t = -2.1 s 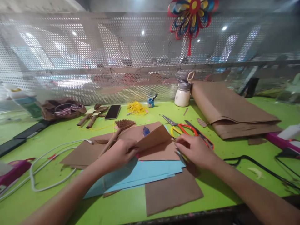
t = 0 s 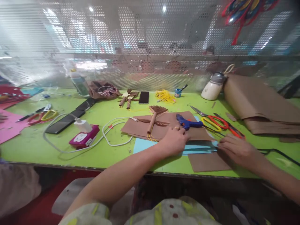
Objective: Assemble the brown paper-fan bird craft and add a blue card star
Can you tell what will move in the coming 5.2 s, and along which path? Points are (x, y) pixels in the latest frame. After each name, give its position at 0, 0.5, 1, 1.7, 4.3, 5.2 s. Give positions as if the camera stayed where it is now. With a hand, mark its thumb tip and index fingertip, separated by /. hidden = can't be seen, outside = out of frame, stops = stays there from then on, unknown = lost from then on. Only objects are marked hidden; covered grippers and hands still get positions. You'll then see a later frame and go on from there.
light blue card sheet: (190, 148) (191, 147) (194, 148) (195, 153) (183, 151) (184, 152)
right hand: (220, 146)/(220, 150) (228, 149)/(228, 156) (225, 156)/(224, 162) (227, 167)/(229, 173) (205, 156)/(202, 155) (211, 160)/(207, 160)

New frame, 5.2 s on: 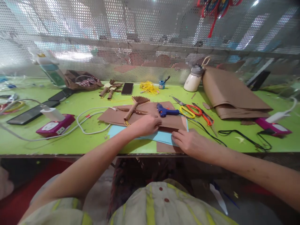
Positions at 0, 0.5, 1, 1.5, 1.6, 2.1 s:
light blue card sheet: (157, 137) (156, 137) (156, 138) (155, 138) (157, 138) (154, 147)
left hand: (158, 126)/(160, 128) (157, 126)/(159, 128) (158, 127)/(160, 128) (163, 129)/(161, 127) (163, 128)/(162, 128) (164, 131)/(162, 129)
right hand: (179, 143)/(176, 142) (173, 143)/(175, 142) (178, 137)/(177, 140) (170, 136)/(172, 141) (172, 137)/(173, 142) (177, 156)/(172, 159)

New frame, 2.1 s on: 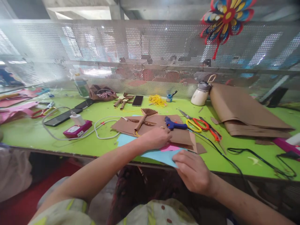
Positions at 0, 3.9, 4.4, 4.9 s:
light blue card sheet: (158, 156) hidden hidden (193, 88)
left hand: (170, 142)/(168, 139) (165, 152)/(160, 150) (163, 148)/(159, 148) (153, 120)/(154, 108)

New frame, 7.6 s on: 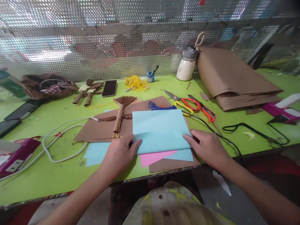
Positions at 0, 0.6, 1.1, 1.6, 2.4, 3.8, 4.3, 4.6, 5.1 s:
left hand: (139, 141)/(130, 151) (140, 140)/(132, 148) (140, 140)/(132, 148) (138, 140)/(134, 131) (158, 160)/(164, 147) (172, 174)/(163, 153) (172, 181)/(163, 152) stops
right hand: (185, 137)/(196, 144) (189, 135)/(192, 141) (189, 135)/(193, 142) (188, 136)/(194, 142) (187, 134)/(193, 139) (172, 176)/(164, 152) (173, 173)/(164, 153) (174, 172)/(163, 153) (175, 171)/(164, 154)

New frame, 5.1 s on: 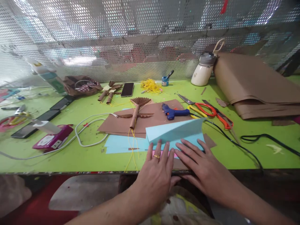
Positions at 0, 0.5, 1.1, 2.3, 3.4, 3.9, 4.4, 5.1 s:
left hand: (181, 178)/(175, 151) (173, 165)/(170, 145) (156, 145)/(158, 127) (183, 177)/(176, 151) (152, 170)/(150, 151) (155, 150)/(154, 144) (163, 141)/(159, 142) (162, 142)/(165, 139)
right hand: (185, 170)/(175, 153) (186, 173)/(175, 153) (186, 173)/(174, 153) (187, 173)/(176, 149) (212, 172)/(203, 148) (200, 147)/(196, 138) (198, 137)/(194, 129) (192, 108)/(195, 106)

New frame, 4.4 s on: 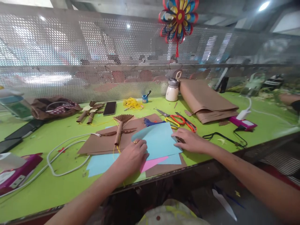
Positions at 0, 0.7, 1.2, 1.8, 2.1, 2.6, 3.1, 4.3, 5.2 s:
orange utility knife: (188, 124) (188, 124) (188, 124) (188, 124) (188, 124) (186, 123) (204, 122) (198, 152) (196, 155)
left hand: (148, 153)/(145, 154) (147, 153)/(149, 150) (147, 154)/(150, 151) (145, 156)/(149, 154) (144, 158)/(148, 155) (144, 157)/(149, 152) (154, 156)/(151, 151) (163, 153)/(171, 150) (167, 153)/(171, 149)
right hand: (176, 144)/(172, 137) (169, 120)/(172, 119) (169, 121)/(170, 118) (171, 118)/(169, 114) (171, 114)/(171, 110) (175, 111)/(177, 112) (198, 119)/(197, 118) (206, 155)/(194, 150) (202, 157)/(191, 153)

